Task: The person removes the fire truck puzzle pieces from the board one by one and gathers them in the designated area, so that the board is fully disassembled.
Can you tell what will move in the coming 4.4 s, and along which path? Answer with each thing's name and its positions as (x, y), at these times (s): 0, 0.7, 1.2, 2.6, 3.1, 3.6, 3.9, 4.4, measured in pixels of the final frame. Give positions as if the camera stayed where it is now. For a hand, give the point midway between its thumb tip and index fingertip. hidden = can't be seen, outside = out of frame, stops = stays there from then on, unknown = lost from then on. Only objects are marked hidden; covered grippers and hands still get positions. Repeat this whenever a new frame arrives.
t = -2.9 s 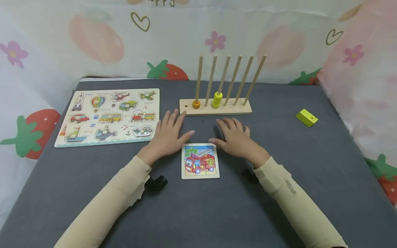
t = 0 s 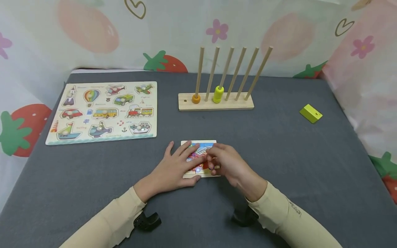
blue ladder-tip corner puzzle piece: (209, 147) (210, 148) (209, 147) (251, 135) stops
right hand: (203, 149) (211, 140) (208, 142) (245, 130) (246, 131) (247, 132) (246, 132) (228, 141)

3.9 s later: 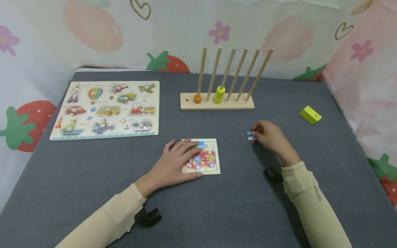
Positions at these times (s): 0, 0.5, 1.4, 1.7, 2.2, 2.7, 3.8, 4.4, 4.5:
red puzzle piece with yellow hose: (211, 156) (211, 156) (211, 157) (211, 157) (211, 156) (211, 156) (220, 152) (256, 152) (255, 151)
right hand: (246, 132) (228, 140) (209, 154) (210, 153) (210, 151) (209, 149) (218, 145) (253, 145) (252, 145)

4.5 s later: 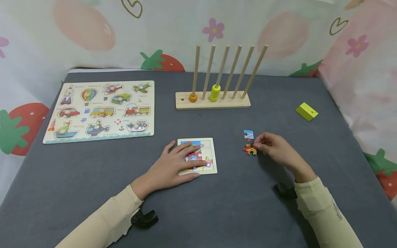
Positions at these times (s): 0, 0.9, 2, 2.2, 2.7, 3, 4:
right hand: (248, 143) (246, 147) (206, 163) (206, 163) (206, 161) (206, 161) (205, 157)

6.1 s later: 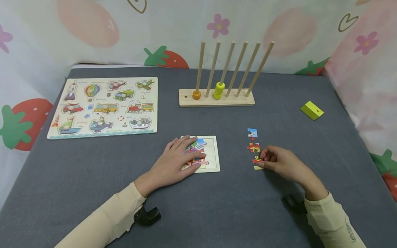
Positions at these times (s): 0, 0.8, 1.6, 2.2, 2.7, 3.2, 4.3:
blue and green ladder puzzle piece: (200, 143) (200, 143) (199, 143) (199, 143) (199, 143) (198, 143) (235, 135)
left hand: (200, 158) (194, 149) (190, 154) (190, 153) (190, 154) (196, 155) (197, 156)
right hand: (254, 159) (212, 144) (200, 145) (201, 140) (201, 138) (202, 139) (237, 129)

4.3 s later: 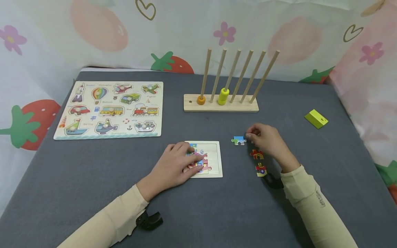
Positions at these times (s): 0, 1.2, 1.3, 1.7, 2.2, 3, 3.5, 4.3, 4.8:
red truck body puzzle piece: (204, 159) (204, 159) (204, 159) (202, 156) (202, 156) (201, 155) (225, 147) (243, 154) (242, 153)
left hand: (200, 161) (199, 158) (199, 157) (198, 156) stops
right hand: (241, 135) (229, 137) (220, 142) (202, 153) (202, 153) (202, 148) (223, 141) (241, 149) (239, 152)

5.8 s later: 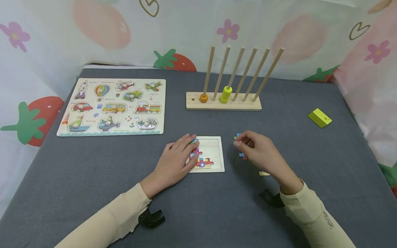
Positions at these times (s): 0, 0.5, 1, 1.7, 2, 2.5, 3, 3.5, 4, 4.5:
front wheel edge puzzle piece: (205, 164) (203, 164) (203, 164) (203, 163) (204, 163) (245, 166) (246, 170) stops
right hand: (230, 143) (205, 161) (204, 161) (204, 158) (206, 157) (242, 161) (244, 164) (235, 161) (196, 145) (191, 145)

